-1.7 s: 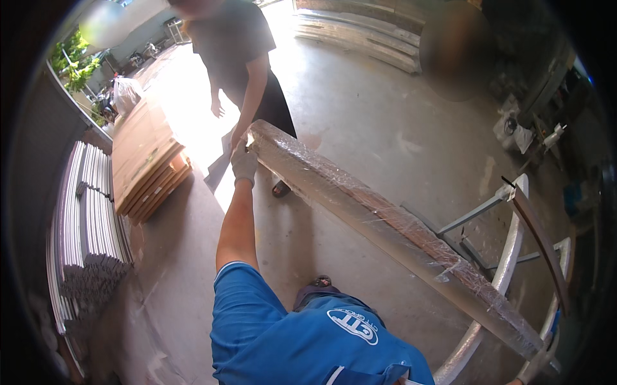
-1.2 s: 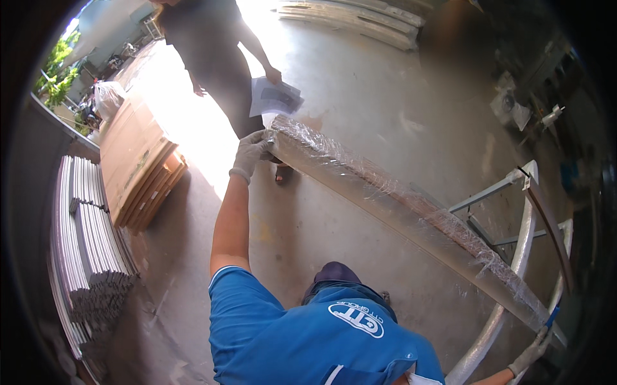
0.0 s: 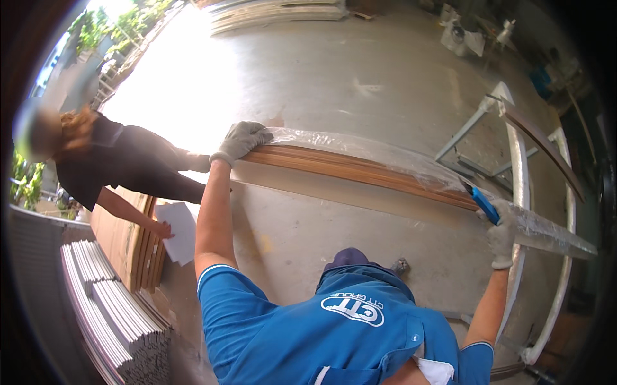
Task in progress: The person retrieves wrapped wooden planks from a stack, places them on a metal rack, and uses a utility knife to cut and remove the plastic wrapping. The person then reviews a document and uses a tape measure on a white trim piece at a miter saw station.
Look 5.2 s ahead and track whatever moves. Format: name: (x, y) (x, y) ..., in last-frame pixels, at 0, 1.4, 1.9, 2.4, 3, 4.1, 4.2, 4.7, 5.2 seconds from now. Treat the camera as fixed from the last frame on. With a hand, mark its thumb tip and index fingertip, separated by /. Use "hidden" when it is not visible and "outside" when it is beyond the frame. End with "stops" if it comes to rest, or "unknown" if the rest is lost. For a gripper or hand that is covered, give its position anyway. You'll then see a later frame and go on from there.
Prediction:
bundle of wooden planks: (424, 191) (510, 157) (510, 157) (510, 157) (510, 157) (510, 157) (510, 157) (510, 157) (523, 205)
clear plastic wrap: (424, 171) (531, 179) (531, 179) (531, 179) (531, 179) (531, 179) (531, 179) (531, 179) (535, 205)
blue utility knife: (484, 204) (506, 338) outside outside (532, 378) (576, 290) (574, 275) (575, 250) (592, 265)
left hand: (268, 135)/(265, 133) (492, 222)/(504, 210) (484, 352)/(485, 345) (480, 349)/(483, 343) (495, 340)/(493, 333) (546, 330)/(552, 320) (545, 330)/(551, 320) (550, 329)/(552, 321) (566, 240)/(557, 232)
right hand: (479, 211)/(487, 208) (502, 349)/(493, 339) outside outside (529, 381)/(529, 377) (575, 295)/(579, 289) (574, 281)/(576, 276) (576, 254)/(576, 250) (592, 271)/(595, 262)

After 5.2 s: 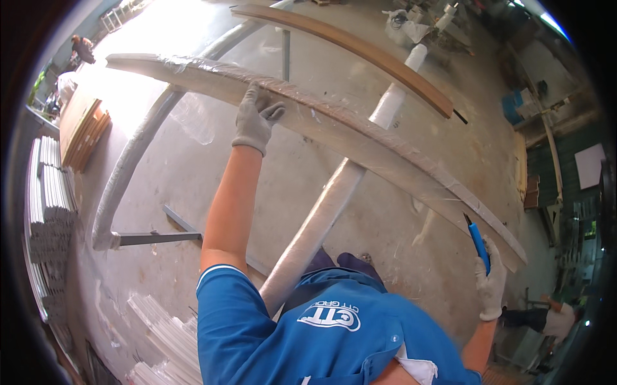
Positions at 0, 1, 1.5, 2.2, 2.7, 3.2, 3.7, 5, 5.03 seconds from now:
bundle of wooden planks: (323, 123) (348, 140) (379, 160) (432, 195) (444, 200) (430, 198) (375, 162) (265, 114) (266, 117)
clear plastic wrap: (323, 111) (354, 130) (386, 154) (430, 185) (444, 167) (438, 173) (321, 103) (326, 111) (324, 110)
blue utility knife: (478, 243) (369, 156) (478, 237) (532, 282) (534, 249) (518, 223) (541, 215) (343, 89) (341, 84)
left hand: (251, 84)/(260, 89) (328, 94)/(329, 112) (376, 138)/(375, 150) (463, 210)/(451, 199) (474, 175)/(472, 166) (496, 217)/(490, 206) (438, 153)/(433, 130) (267, 120)/(266, 120) (269, 122)/(267, 121)
right hand: (480, 258)/(488, 236) (386, 179)/(381, 156) (482, 256)/(486, 239) (531, 292)/(535, 284) (527, 252)/(526, 247) (510, 237)/(510, 238) (535, 221)/(534, 218) (347, 101)/(350, 100) (343, 97)/(347, 97)

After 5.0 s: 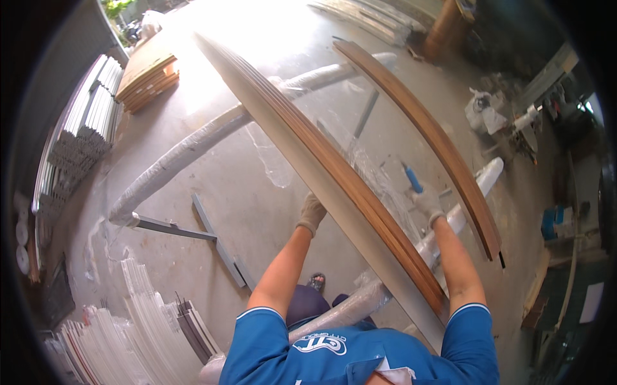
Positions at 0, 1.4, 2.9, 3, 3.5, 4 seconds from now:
bundle of wooden planks: (326, 171) (338, 193) (372, 211) (375, 212) (373, 200) (391, 188)
blue utility knife: (412, 179) (467, 315) (469, 293) (479, 297) (454, 335) (485, 295)
left hand: (328, 188)/(326, 182) (302, 184)/(327, 168) (322, 173)/(348, 160) (323, 175)/(345, 158) (327, 178)/(351, 150) (359, 149)/(372, 145)
right hand: (408, 194)/(411, 193) (458, 328)/(460, 309) (458, 309)/(458, 301) (465, 308)/(467, 302) (458, 337)/(467, 324) (476, 304)/(480, 307)

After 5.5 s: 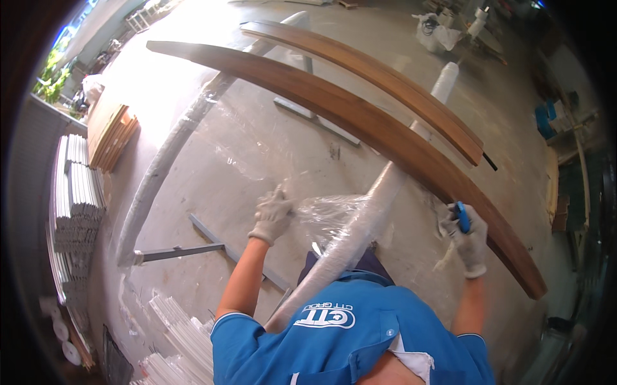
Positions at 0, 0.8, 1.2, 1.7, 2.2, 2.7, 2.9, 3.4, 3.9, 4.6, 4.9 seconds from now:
clear plastic wrap: (333, 217) (487, 332) outside (523, 351) (540, 315) (561, 280) (560, 256) (564, 188) (552, 118) (493, 35) (461, 8)
blue utility knife: (463, 217) (518, 369) outside (508, 366) (535, 325) (547, 269) (551, 247) (560, 185) (537, 118) (485, 46) (469, 25)
left hand: (300, 213)/(298, 209) (422, 327)/(454, 283) (463, 365)/(463, 362) (484, 340)/(497, 324) (486, 283)/(486, 275) (544, 273)/(543, 272) (548, 256)/(546, 247) (530, 196)/(528, 189) (531, 129)/(527, 125) (479, 48)/(474, 46) (443, 19)/(445, 19)
right hand: (441, 221)/(451, 204) (505, 365)/(513, 352) outside (502, 358)/(504, 359) (530, 319)/(531, 319) (541, 274)/(544, 267) (544, 252)/(545, 246) (554, 196)/(551, 190) (538, 128)/(533, 124) (486, 50)/(481, 48) (470, 27)/(464, 27)

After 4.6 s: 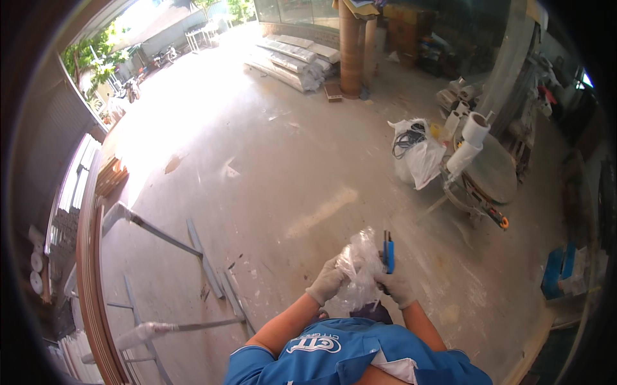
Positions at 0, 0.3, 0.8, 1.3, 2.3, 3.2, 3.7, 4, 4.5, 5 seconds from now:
clear plastic wrap: (360, 268) (342, 178) (315, 125) (326, 91) (301, 53) (302, 44) (300, 42) (312, 48) (333, 52) hidden
blue utility knife: (389, 253) (405, 176) (356, 111) (340, 73) (307, 46) (306, 35) (306, 37) (318, 44) (344, 48) (320, 50)
left hand: (354, 265)/(355, 252) (325, 175)/(336, 173) (310, 123)/(309, 122) (318, 87)/(318, 87) (302, 48)/(299, 44) (302, 41)/(301, 42) (299, 36)/(303, 40) (296, 44)/(296, 48) (289, 48)/(289, 53) (300, 45)/(301, 48)
right hand: (373, 271)/(378, 254) (395, 189)/(394, 181) (350, 118)/(350, 112) (333, 80)/(331, 82) (300, 48)/(304, 49) (304, 35)/(307, 36) (299, 37)/(303, 39) (312, 44)/(316, 46) (339, 48)/(344, 50) (318, 49)/(320, 52)

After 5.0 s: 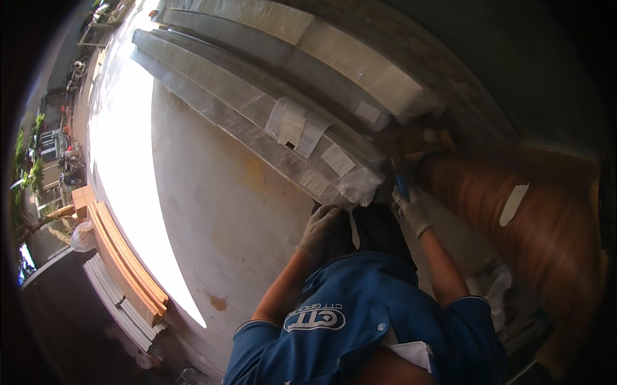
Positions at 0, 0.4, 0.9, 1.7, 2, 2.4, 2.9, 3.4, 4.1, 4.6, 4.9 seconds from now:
blue utility knife: (401, 185) (369, 155) (333, 101) (305, 107) (298, 110) (247, 175) (249, 301) (245, 361) (235, 350) (228, 358) (234, 358)
clipped paper documents: (296, 127) (296, 127) (296, 127) (284, 128) (267, 137) (252, 223) (259, 332) outside outside outside outside
left hand: (335, 210)/(339, 206) (315, 192)/(320, 192) (295, 148)/(298, 154) (273, 142)/(277, 141) (260, 154)/(264, 152) (251, 237)/(250, 228) (262, 344)/(254, 337) outside outside outside outside
right hand: (396, 191)/(397, 188) (359, 163)/(365, 163) (324, 109)/(334, 111) (299, 119)/(307, 115) (290, 126)/(298, 119) (246, 200)/(250, 178) (258, 320)/(264, 297) (253, 372)/(260, 353) (243, 354)/(248, 345) (242, 360)/(237, 355) (236, 357)/(246, 353)

